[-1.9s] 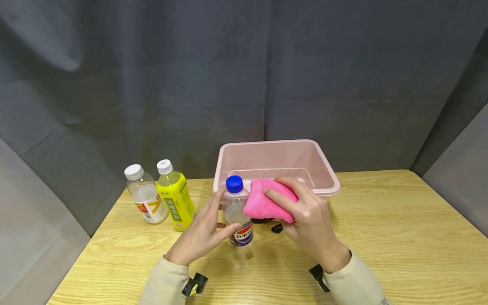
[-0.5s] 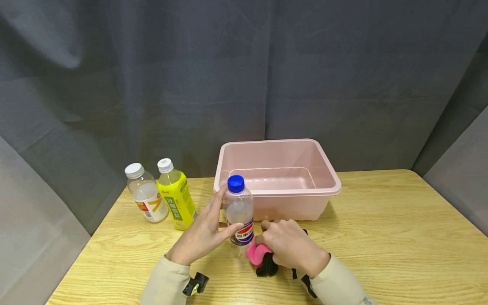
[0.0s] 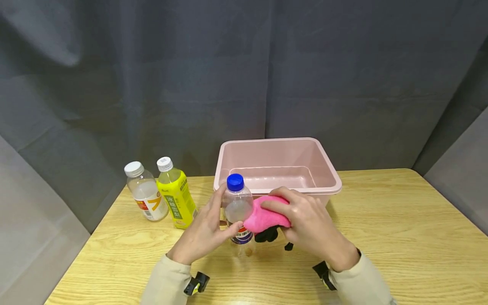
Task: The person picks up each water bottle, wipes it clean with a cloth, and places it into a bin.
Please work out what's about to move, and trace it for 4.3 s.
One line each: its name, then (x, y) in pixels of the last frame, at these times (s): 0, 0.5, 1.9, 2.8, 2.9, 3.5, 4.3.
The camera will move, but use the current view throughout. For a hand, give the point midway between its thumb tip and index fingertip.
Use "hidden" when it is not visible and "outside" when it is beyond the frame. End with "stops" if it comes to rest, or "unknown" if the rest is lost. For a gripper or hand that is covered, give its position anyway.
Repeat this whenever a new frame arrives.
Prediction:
pink and black cloth: (265, 217) (265, 219) (261, 203) (262, 250) (262, 250) (264, 232) (267, 202)
right hand: (278, 209) (278, 211) (281, 208) (281, 244) (281, 244) (275, 224) (280, 197)

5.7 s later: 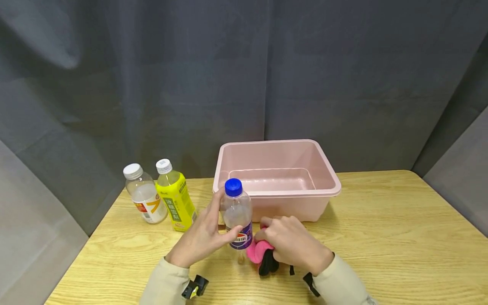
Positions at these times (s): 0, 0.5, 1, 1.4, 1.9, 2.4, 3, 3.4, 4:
pink and black cloth: (262, 255) (265, 211) (266, 204) (264, 211) (263, 260) (262, 252) (265, 204) (263, 206) (263, 255)
right hand: (271, 241) (278, 204) (278, 200) (279, 209) (275, 249) (272, 239) (278, 198) (280, 202) (275, 241)

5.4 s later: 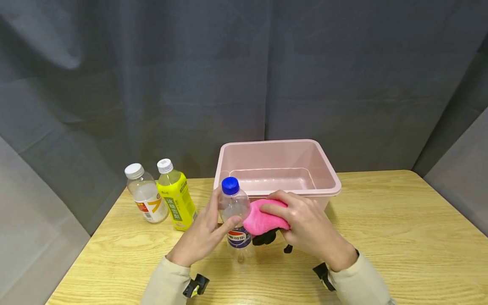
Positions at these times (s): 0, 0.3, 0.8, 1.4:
clear Pepsi bottle with blue cap: (236, 220) (235, 221) (231, 223) (218, 215)
pink and black cloth: (265, 219) (267, 232) (276, 242) (279, 241)
left hand: (243, 198) (241, 200) (232, 201) (203, 190)
right hand: (279, 211) (282, 220) (292, 233) (294, 235)

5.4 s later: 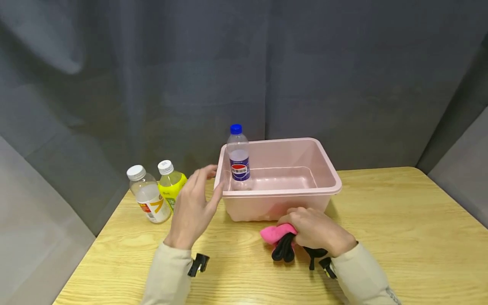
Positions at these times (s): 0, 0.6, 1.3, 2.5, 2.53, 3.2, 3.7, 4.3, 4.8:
pink and black cloth: (280, 239) (280, 239) (279, 240) (277, 239) (275, 238) (250, 212) (255, 216) (256, 256) (256, 244)
yellow bottle with white cap: (174, 191) (174, 191) (179, 199) (226, 232) stops
left hand: (228, 175) (197, 179) (179, 181) (230, 210) (230, 211) (230, 213) (233, 212) (233, 213) (233, 209)
right hand: (293, 233) (293, 231) (293, 233) (285, 228) (284, 226) (257, 216) (267, 222) (274, 252) (266, 230)

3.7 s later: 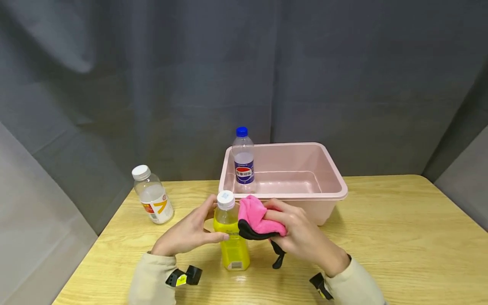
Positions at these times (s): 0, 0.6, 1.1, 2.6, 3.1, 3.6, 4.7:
pink and black cloth: (259, 220) (258, 261) (259, 249) (258, 232) (259, 257) (259, 254) (257, 215)
right hand: (271, 226) (278, 257) (270, 234) (272, 236) (278, 253) (274, 246) (269, 220)

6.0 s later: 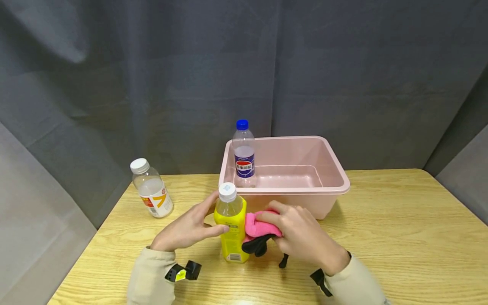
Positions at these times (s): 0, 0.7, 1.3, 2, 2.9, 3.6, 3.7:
pink and black cloth: (259, 230) (254, 210) (255, 225) (257, 249) (266, 205) (257, 211) (258, 214)
right hand: (272, 221) (270, 214) (273, 230) (277, 249) (276, 198) (271, 217) (273, 221)

